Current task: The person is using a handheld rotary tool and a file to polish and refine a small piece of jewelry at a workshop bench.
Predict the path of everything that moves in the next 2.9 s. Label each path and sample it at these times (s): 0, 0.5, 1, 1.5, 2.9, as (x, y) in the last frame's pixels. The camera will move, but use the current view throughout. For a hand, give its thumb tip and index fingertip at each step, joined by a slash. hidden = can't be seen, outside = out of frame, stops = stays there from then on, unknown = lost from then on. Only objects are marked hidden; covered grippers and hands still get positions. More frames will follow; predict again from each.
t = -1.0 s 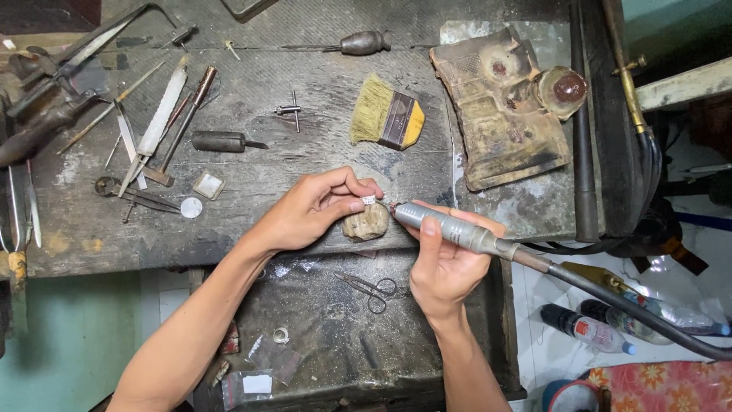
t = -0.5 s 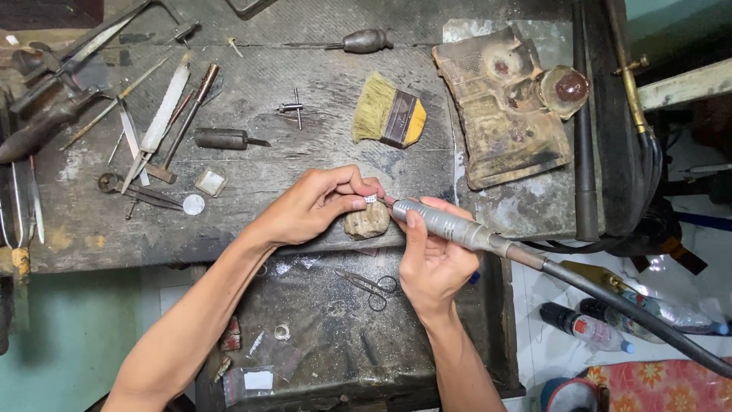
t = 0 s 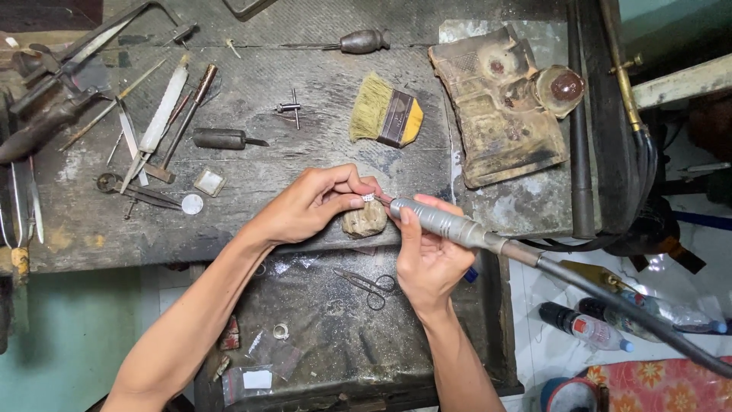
silver rotary tool handpiece with flexible shaft: (441, 223) (458, 228) (461, 230) (468, 231) (465, 226)
left hand: (368, 201)/(372, 201) (361, 201)/(367, 199) (361, 202)/(370, 196) (357, 208)/(361, 186) (358, 206)/(354, 188)
right hand: (403, 211)/(418, 201) (428, 214)/(435, 202) (435, 216)/(440, 206) (443, 219)/(449, 206) (442, 218)/(460, 210)

